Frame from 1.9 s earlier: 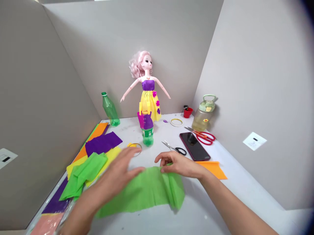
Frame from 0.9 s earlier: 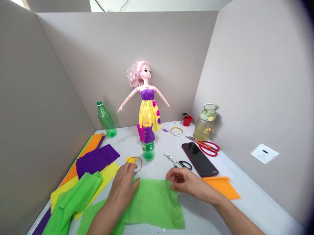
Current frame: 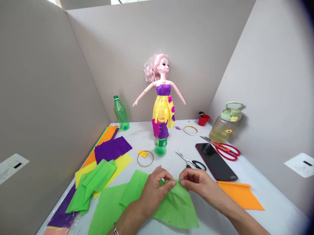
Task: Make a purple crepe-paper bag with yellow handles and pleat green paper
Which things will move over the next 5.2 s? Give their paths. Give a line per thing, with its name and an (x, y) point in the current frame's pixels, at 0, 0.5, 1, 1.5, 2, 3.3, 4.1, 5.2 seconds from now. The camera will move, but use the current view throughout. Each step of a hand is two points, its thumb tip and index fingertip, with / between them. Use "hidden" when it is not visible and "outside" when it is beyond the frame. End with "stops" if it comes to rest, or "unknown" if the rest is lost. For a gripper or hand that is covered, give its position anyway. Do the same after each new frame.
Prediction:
long green crepe-paper strip: (140, 199) (142, 194) (141, 192) (134, 194) (140, 192) (142, 191) (141, 192) (134, 192)
left hand: (177, 180)/(173, 186) (177, 181)/(174, 184) (177, 181)/(173, 185) (165, 169)/(163, 172) (178, 182)/(174, 186) (178, 184)/(173, 185) (179, 183)/(174, 187) (167, 171)/(165, 178)
right hand: (179, 180)/(183, 185) (179, 182)/(182, 185) (178, 184)/(180, 185) (186, 202)/(180, 187) (179, 182)/(182, 185) (179, 185)/(178, 184) (178, 184)/(180, 187) (181, 188)/(183, 190)

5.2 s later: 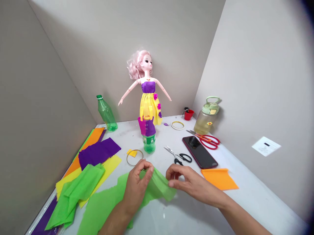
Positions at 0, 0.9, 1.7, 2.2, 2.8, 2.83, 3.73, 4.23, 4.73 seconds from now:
long green crepe-paper strip: (122, 193) (128, 192) (128, 193) (126, 193) (127, 192) (127, 192) (127, 192) (127, 192) (127, 195)
left hand: (154, 167)/(153, 174) (164, 176)/(165, 183) (164, 176)/(163, 179) stops
right hand: (168, 182)/(170, 183) (167, 179)/(167, 180) (167, 175)/(168, 179) (167, 179)/(168, 181) (166, 179)/(167, 182) (166, 179)/(167, 182) (166, 178)/(167, 181) (165, 179)/(165, 178) (168, 173)/(170, 177)

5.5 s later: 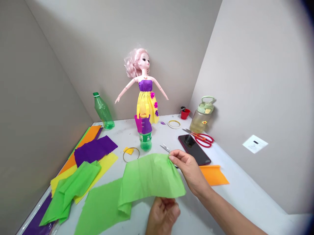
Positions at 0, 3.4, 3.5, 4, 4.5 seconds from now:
long green crepe-paper strip: (132, 184) (140, 191) (139, 191) (135, 194) (132, 197)
folded green crepe-paper sheet: (71, 189) (71, 189) (72, 189) (79, 190) (39, 168)
right hand: (169, 156)/(170, 158) (174, 157)/(175, 159) (174, 158)/(175, 160) (171, 160)/(172, 162) (170, 161)/(172, 164)

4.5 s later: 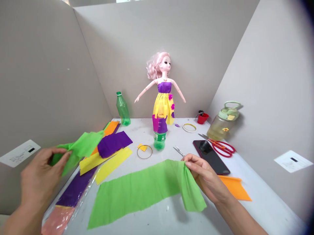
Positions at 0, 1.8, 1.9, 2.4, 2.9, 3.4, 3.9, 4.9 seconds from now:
long green crepe-paper strip: (147, 187) (128, 181) (129, 177) (128, 176) (128, 176) (129, 175) (128, 175) (131, 172)
folded green crepe-paper sheet: (78, 149) (99, 146) stops
left hand: (67, 152)/(66, 151) (89, 164)/(93, 161) (98, 157)/(100, 154) (174, 164)/(175, 162) (172, 172)/(169, 175) (171, 170)/(170, 173) (170, 171)/(169, 174) (166, 176)/(162, 187)
right hand: (186, 162)/(187, 165) (185, 163)/(184, 165) (181, 163)/(181, 165) (176, 166)/(177, 170) (173, 167)/(175, 172) (173, 168)/(174, 173) (172, 170)/(174, 174) (183, 159)/(183, 162)

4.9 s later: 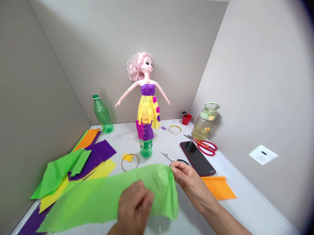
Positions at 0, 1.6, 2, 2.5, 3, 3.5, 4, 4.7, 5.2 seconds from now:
long green crepe-paper strip: (110, 198) (124, 186) (112, 189) (112, 189) stops
left hand: (153, 194)/(150, 208) outside (163, 195)/(157, 174) (158, 188)/(157, 192) (160, 188)/(160, 192) stops
right hand: (172, 168)/(171, 171) (175, 167)/(175, 169) (165, 183)/(167, 188) (165, 182)/(167, 188) (164, 189)/(166, 192) (164, 188)/(165, 192) (163, 188)/(164, 189) (162, 188)/(163, 191) (164, 184)/(165, 189)

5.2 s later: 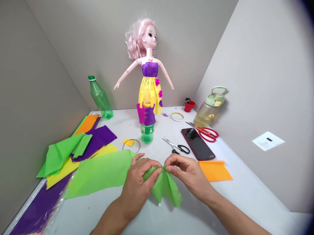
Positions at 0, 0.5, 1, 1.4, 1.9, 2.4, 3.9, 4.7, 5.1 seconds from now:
long green crepe-paper strip: (116, 169) (116, 169) (116, 169) (116, 169) (117, 169) (117, 169) (118, 170) (140, 169) (143, 169)
left hand: (161, 168)/(161, 172) (161, 169)/(160, 172) (162, 170)/(160, 172) (162, 170)/(158, 172) (160, 169)/(160, 172) (162, 170)/(161, 173) (161, 169)/(160, 174) (197, 216)/(191, 215) (179, 186)/(175, 202)
right hand: (165, 166)/(167, 171) (165, 170)/(167, 173) (164, 171)/(165, 170) (165, 172)/(166, 173) (166, 166)/(168, 170) (166, 170)/(166, 173) (165, 170)/(165, 171) (179, 150)/(177, 149) (179, 151)/(176, 151)

